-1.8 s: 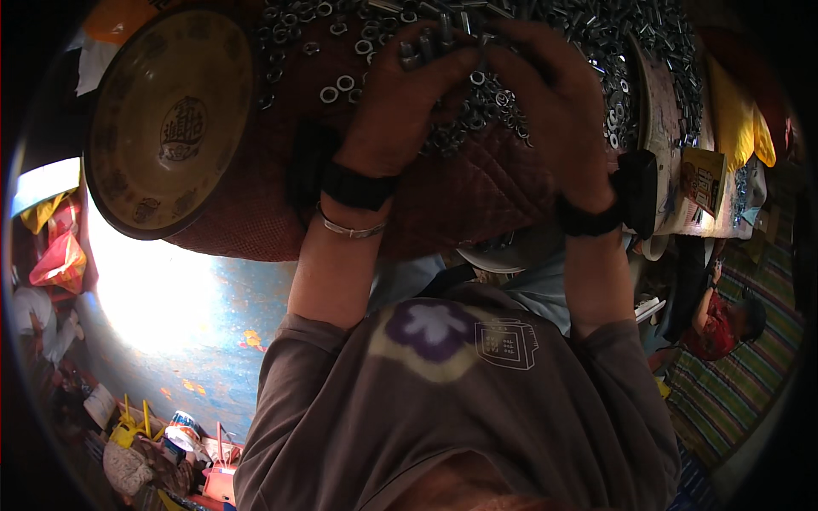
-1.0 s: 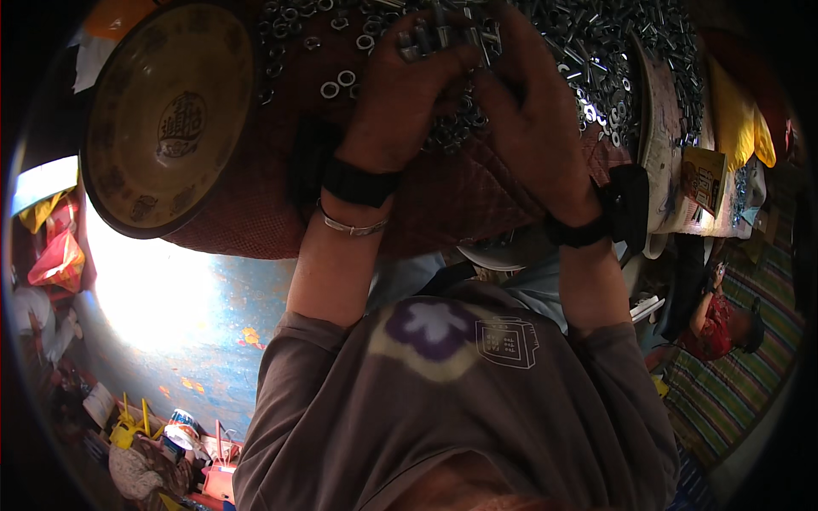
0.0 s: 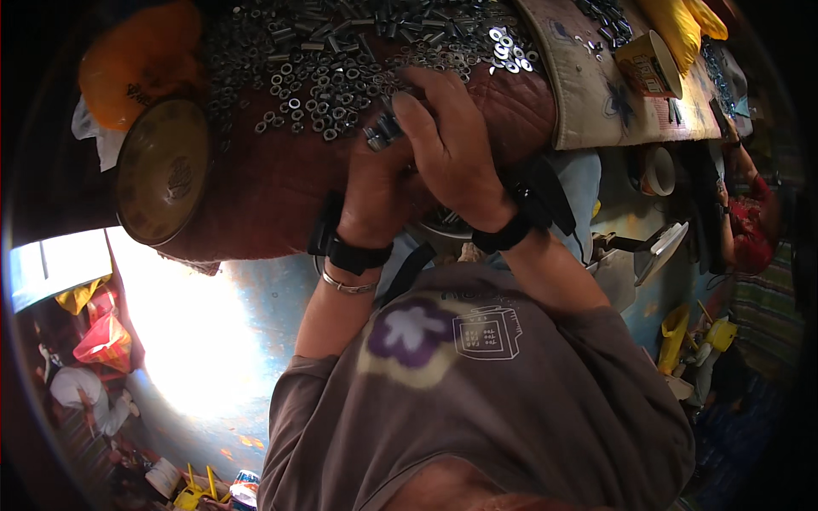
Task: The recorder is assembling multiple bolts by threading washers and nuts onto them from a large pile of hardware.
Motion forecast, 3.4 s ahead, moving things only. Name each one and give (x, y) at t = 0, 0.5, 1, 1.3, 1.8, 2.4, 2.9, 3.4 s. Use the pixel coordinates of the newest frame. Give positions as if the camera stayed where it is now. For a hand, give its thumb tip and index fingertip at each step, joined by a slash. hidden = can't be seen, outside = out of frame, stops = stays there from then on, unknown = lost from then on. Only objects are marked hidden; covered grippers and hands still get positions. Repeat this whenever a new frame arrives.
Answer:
bunch of steel bolts: (382, 129) (437, 168) (439, 177) (447, 181) (442, 181) (439, 177) (427, 180) (413, 175)
left hand: (433, 162)/(444, 143) (461, 178)/(460, 170) (462, 182)/(456, 180) (471, 186)/(464, 184) (466, 191)/(458, 184) (464, 187)/(453, 176) (455, 189)/(443, 179) (441, 182)/(427, 177)
right hand: (399, 105)/(411, 80) (482, 117)/(472, 110) (476, 82)/(476, 63) (509, 82)/(502, 67) (537, 82)/(537, 72) (511, 94)/(520, 81) (456, 176)/(455, 164) (457, 108)/(449, 95)

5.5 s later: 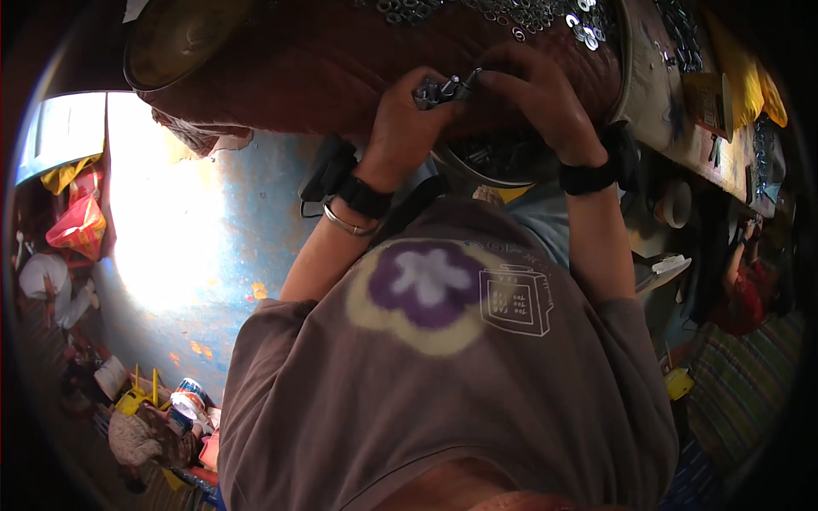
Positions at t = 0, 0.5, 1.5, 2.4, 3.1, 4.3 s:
bunch of steel bolts: (437, 91) (469, 120) (483, 135) (471, 116) (464, 118) (461, 112)
left hand: (464, 107)/(453, 96) (487, 138)/(479, 127) (496, 152)/(491, 139) (488, 135)/(478, 121) (485, 130)/(477, 123) (482, 118)/(481, 113)
right hand: (488, 73)/(486, 63) (512, 124)/(506, 110) (523, 133)/(515, 134) (564, 168)/(539, 125) (538, 49)/(541, 41) (544, 40)/(551, 30)

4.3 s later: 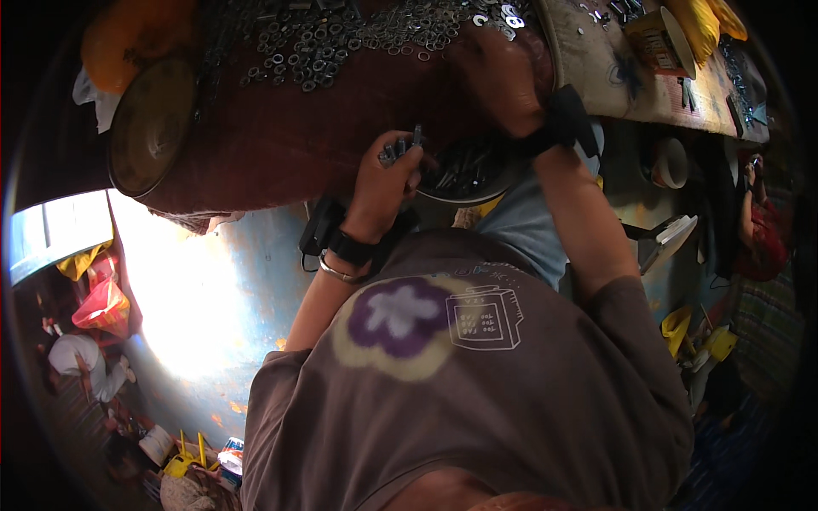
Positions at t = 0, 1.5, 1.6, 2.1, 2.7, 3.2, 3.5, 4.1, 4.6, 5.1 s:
bunch of steel bolts: (399, 148) (405, 147) (405, 147) (403, 145) (391, 144) (363, 143) (357, 145) (361, 140) (387, 147) (407, 152)
left hand: (419, 148)/(419, 142) (428, 151)/(421, 144) (427, 150)/(421, 143) (424, 150)/(417, 143) (412, 146)/(409, 137) (387, 144)/(379, 134) (379, 145)/(371, 136) (377, 142)/(370, 136) (400, 152)/(396, 142) (419, 159)/(412, 150)
right hand: (461, 49)/(466, 36) (436, 134)/(436, 126) (435, 136)/(435, 128) (454, 55)/(460, 45) (415, 122)/(418, 117) (360, 83)/(356, 64) (356, 83)/(354, 72) (382, 86)/(377, 70) (407, 133)/(404, 123) (426, 138)/(430, 130)

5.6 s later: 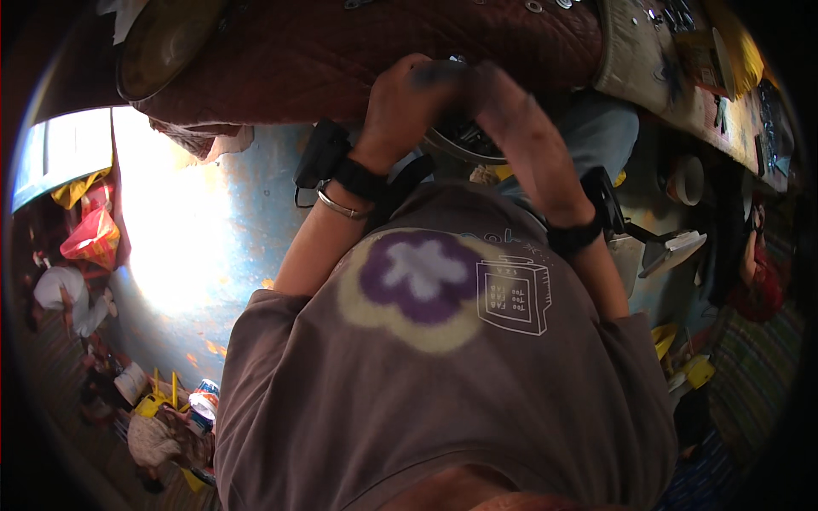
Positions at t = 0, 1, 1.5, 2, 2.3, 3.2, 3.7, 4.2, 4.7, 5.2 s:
bunch of steel bolts: (435, 75) (448, 92) (449, 84) (447, 81) (440, 81) (428, 73) (417, 75) (388, 71) (397, 70) (425, 84)
flat steel washer: (533, 6) (533, 6) (533, 6) (493, 43) (465, 72) hidden hidden hidden hidden hidden
left hand: (454, 87)/(447, 78) (474, 102)/(472, 91) (472, 93)/(471, 91) (468, 87)/(467, 82) (467, 87)/(462, 81) (458, 80)/(451, 75) (442, 78)/(438, 70) (411, 72)/(406, 67) (424, 74)/(416, 69) (448, 93)/(439, 82)
right hand: (520, 98)/(494, 67) (476, 86)/(475, 83) (527, 26)/(532, 19) (527, 11)/(536, 6) (483, 59)/(480, 50) (483, 8)/(491, 4) (449, 58)/(451, 56) (399, 10)/outside (433, 47)/(431, 33) (462, 59)/(466, 62)

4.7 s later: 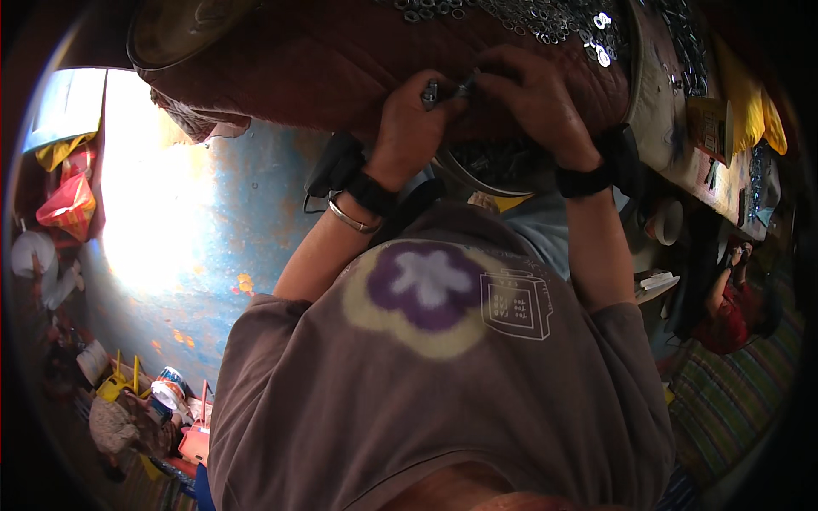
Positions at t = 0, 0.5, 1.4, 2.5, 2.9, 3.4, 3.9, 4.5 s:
bunch of steel bolts: (437, 93) (464, 114) (491, 134) (474, 141) (490, 131) (504, 144) (503, 146) (492, 137)
left hand: (464, 104)/(456, 96) (484, 128)/(477, 115) (511, 150)/(505, 136) (494, 143)/(498, 142) (514, 150)/(514, 129) (524, 166)/(528, 136) (520, 164)/(523, 125) (511, 151)/(504, 143)
right hand: (483, 81)/(480, 65) (511, 102)/(508, 103) (563, 163)/(546, 114) (585, 55)/(589, 48) (579, 72)/(579, 63) (529, 137)/(521, 128) (529, 145)/(521, 139) (529, 132)/(525, 127)

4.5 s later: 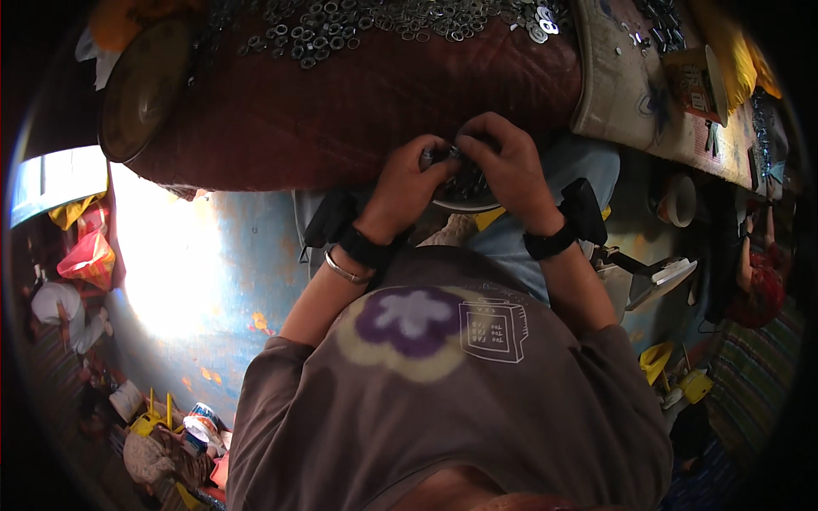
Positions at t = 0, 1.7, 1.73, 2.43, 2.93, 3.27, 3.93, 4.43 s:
bunch of steel bolts: (433, 156) (421, 139) (422, 139) (418, 140) (396, 129) (378, 122) (390, 127) (402, 116)
left hand: (456, 166)/(450, 159) (442, 144)/(442, 138) (443, 144)/(442, 138) (447, 145)/(444, 139) (423, 133)/(420, 125) (397, 120)/(400, 110) (414, 133)/(422, 122) (431, 130)/(439, 118)
right hand: (464, 142)/(462, 138) (480, 68)/(479, 53) (475, 79)/(472, 63) (456, 136)/(454, 125) (432, 129)/(435, 102) (404, 175)/(400, 94) (420, 167)/(417, 118) (432, 171)/(425, 117)

